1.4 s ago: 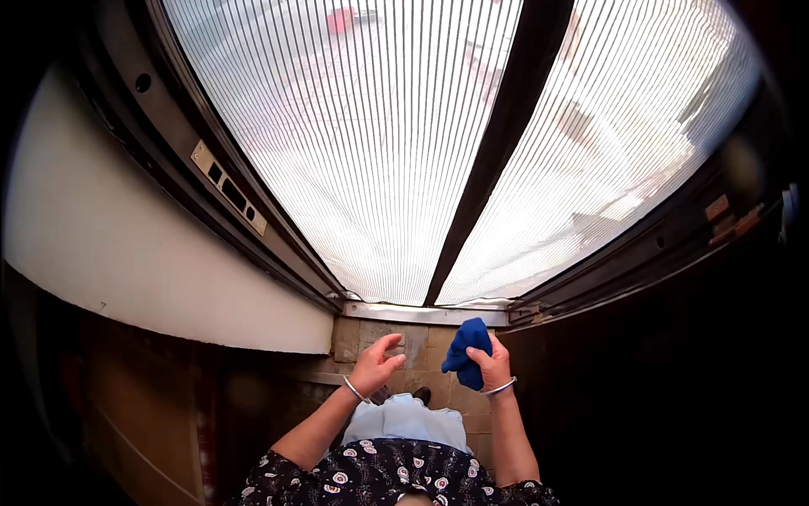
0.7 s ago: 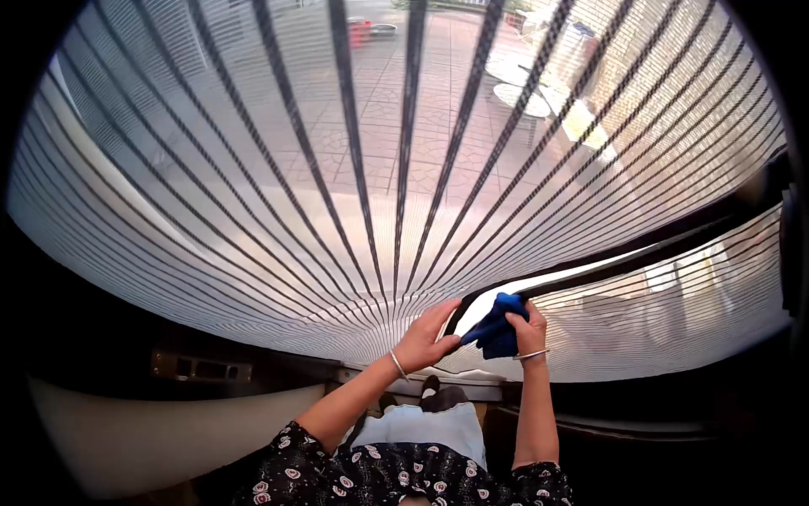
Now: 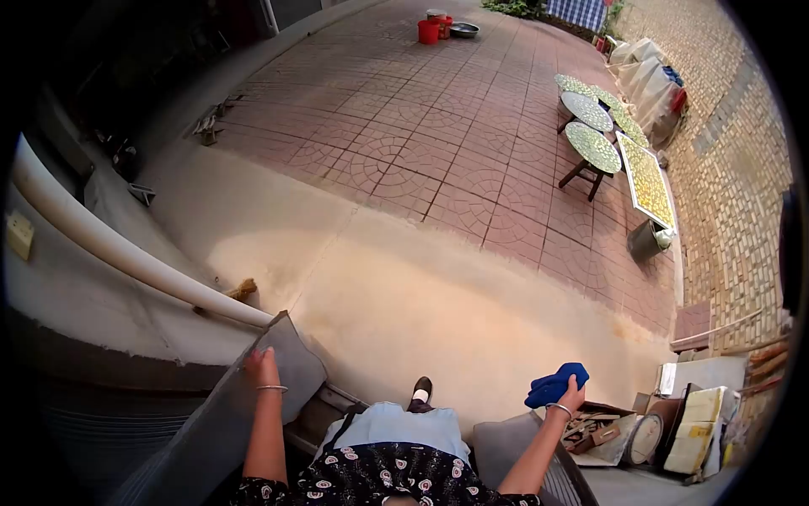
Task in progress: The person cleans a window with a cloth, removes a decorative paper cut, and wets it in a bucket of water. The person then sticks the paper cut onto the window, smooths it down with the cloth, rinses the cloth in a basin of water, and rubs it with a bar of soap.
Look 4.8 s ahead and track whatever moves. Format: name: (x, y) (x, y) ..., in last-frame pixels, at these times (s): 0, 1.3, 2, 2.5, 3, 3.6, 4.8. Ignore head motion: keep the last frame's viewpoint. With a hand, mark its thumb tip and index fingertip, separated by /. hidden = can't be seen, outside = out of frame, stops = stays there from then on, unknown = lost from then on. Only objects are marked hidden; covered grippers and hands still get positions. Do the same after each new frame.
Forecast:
blue cloth: (556, 386) (349, 180) (245, 156) (213, 140) (136, 170) (89, 217) (74, 225)
striped mesh curtain panel: (215, 424) (156, 390) (156, 390) hidden hidden hidden hidden
left hand: (275, 350)/(257, 348) (257, 277)/(266, 285) (207, 224)/(214, 228) (198, 196)/(206, 203) (140, 160)/(137, 163) (80, 219)/(79, 224) (76, 226)/(70, 222)
right hand: (573, 374)/(574, 370) (346, 168)/(345, 168) (244, 142)/(244, 145) (211, 132)/(211, 136) (147, 155)/(144, 157) (151, 166)/(152, 168) (126, 181)/(128, 184)

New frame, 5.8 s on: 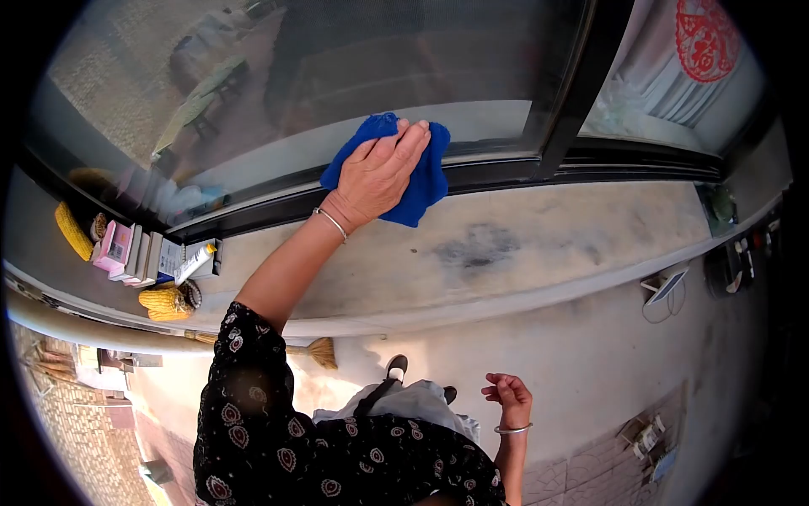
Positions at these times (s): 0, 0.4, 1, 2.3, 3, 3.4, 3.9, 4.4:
blue cloth: (389, 168) (416, 159) outside (491, 177) (499, 230) (364, 243) (289, 288) (353, 256)
left hand: (402, 160)/(428, 131) (435, 158)/(459, 125) unknown
right hand: (501, 380)/(495, 378) (505, 386)/(499, 384) (496, 385)/(489, 382) (477, 383)/(471, 380) (461, 369)/(455, 367) (442, 362)/(435, 361) (442, 363)/(438, 363) (461, 372)/(454, 372)

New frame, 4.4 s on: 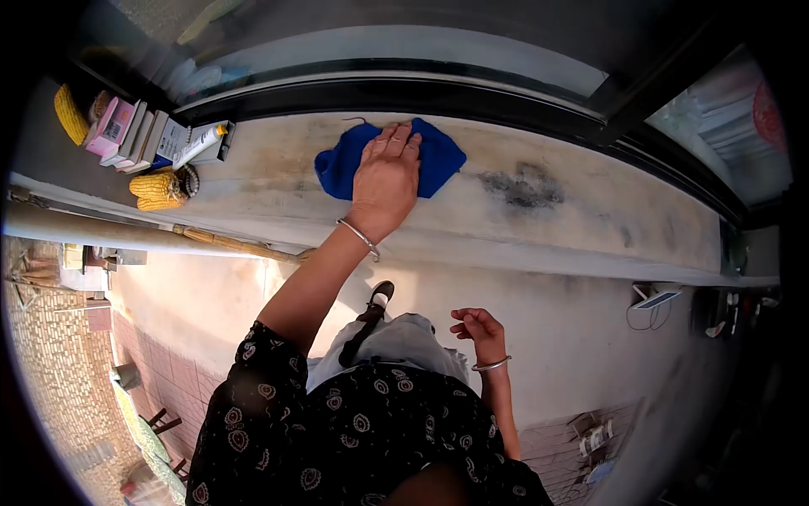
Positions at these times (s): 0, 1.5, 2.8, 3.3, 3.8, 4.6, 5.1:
blue cloth: (389, 159) (505, 189) (705, 165) (685, 196) (747, 105) hidden hidden
left hand: (411, 161)/(416, 138) (456, 172)/(463, 165) (555, 201)/(557, 189) (554, 204)/(558, 190) (557, 206)/(560, 189) stops
right hand: (468, 315)/(459, 313) (460, 227)/(470, 181) (693, 161)/(706, 166) (679, 214)/(685, 197) (743, 110)/(755, 106) (721, 71)/(733, 60) unknown

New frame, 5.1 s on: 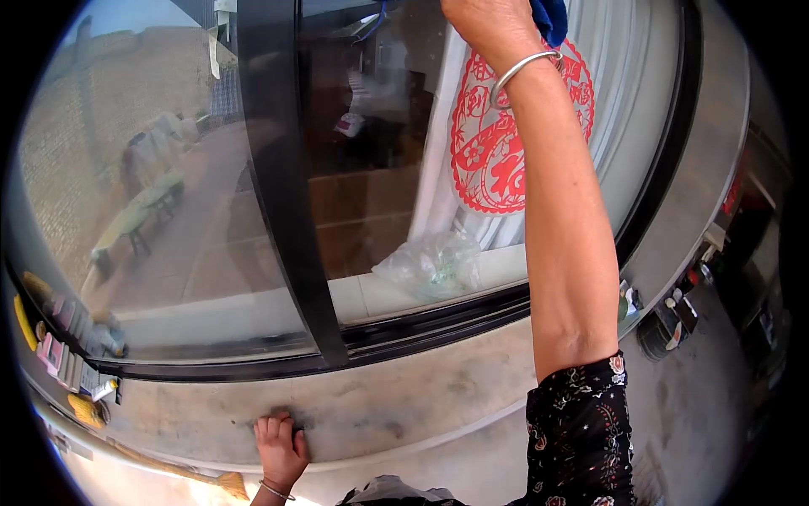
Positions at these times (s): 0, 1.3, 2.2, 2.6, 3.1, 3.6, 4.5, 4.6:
blue cloth: (547, 18) (416, 269) (545, 191) (539, 184) (514, 246) (615, 71) (430, 190) (440, 234)
round red paper cut: (512, 126) (512, 126) (514, 141) (504, 154) (476, 219) (463, 282) (465, 313) (468, 321)
left hand: (300, 436)/(293, 424) (299, 436)/(294, 424) (319, 429)/(305, 423) (321, 422)/(309, 412) (425, 281)/(383, 262) (400, 307)/(397, 312) (404, 323)/(400, 324) (408, 325)/(405, 324)
right hand: outside (392, 284)/(396, 255) (537, 192)/(549, 170) (529, 182)/(546, 164) (504, 248)/(516, 229) (598, 69)/(611, 58) (433, 241)/(405, 221) (451, 256)/(421, 243)

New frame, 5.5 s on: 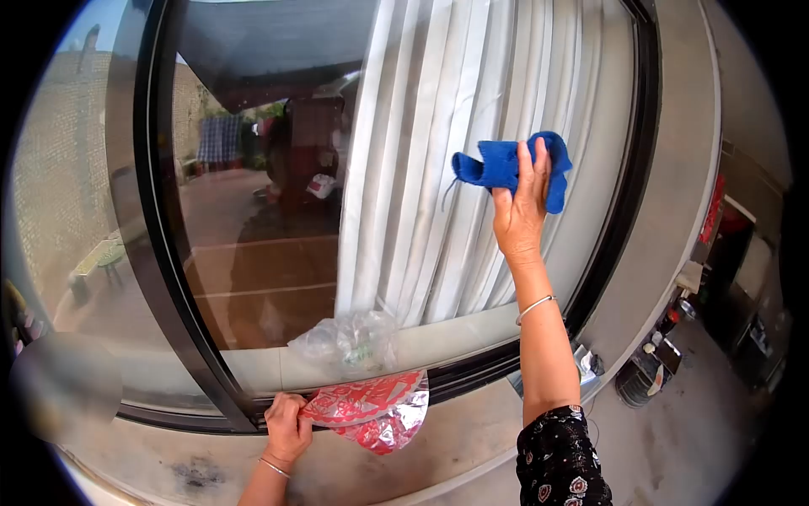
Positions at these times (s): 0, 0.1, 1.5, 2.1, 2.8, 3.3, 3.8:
blue cloth: (514, 168) (564, 151) outside (614, 146) (509, 374) (509, 374) hidden
round red paper cut: (372, 409) (372, 411) (375, 425) (374, 426) (400, 431) outside hidden
left hand: (304, 413)/(302, 408) (305, 413)/(303, 408) (308, 404)/(304, 406) (311, 403)/(312, 402) (352, 433)/(340, 417) outside outside
right hand: (497, 182)/(519, 145) (524, 139)/(551, 122) outside (591, 142)/(604, 137) (485, 420)/(488, 394) outside unknown

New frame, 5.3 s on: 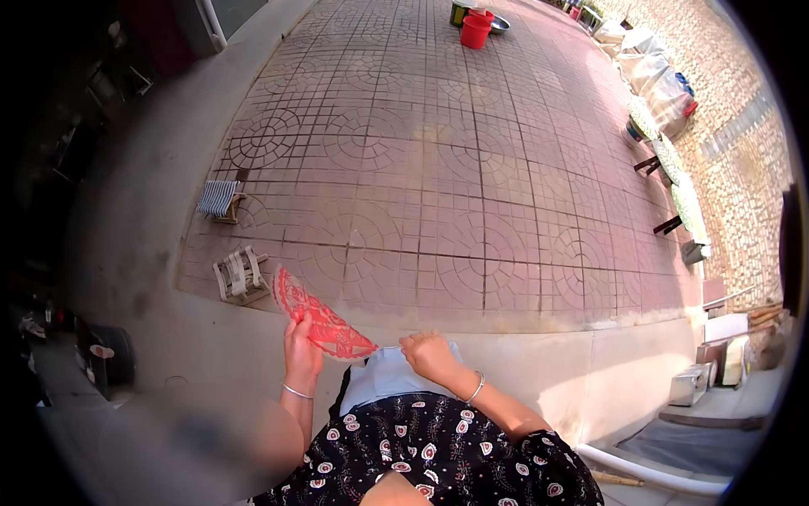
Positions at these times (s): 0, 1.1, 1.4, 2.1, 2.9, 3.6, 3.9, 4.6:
round red paper cut: (320, 321) (397, 92) (414, 74) (449, 54) (489, 21) outside outside outside
left hand: (306, 313)/(309, 304) (419, 94)/(416, 89) (434, 77)/(430, 75) (457, 59)/(456, 60) (483, 21)/(485, 20) outside outside outside
right hand: (407, 351)/(409, 349) (410, 80)/(410, 74) (429, 55)/(430, 53) (464, 22)/(460, 24) (508, 22)/(506, 24) (506, 5)/(504, 7) (508, 5)/(506, 6) outside/(494, 1)

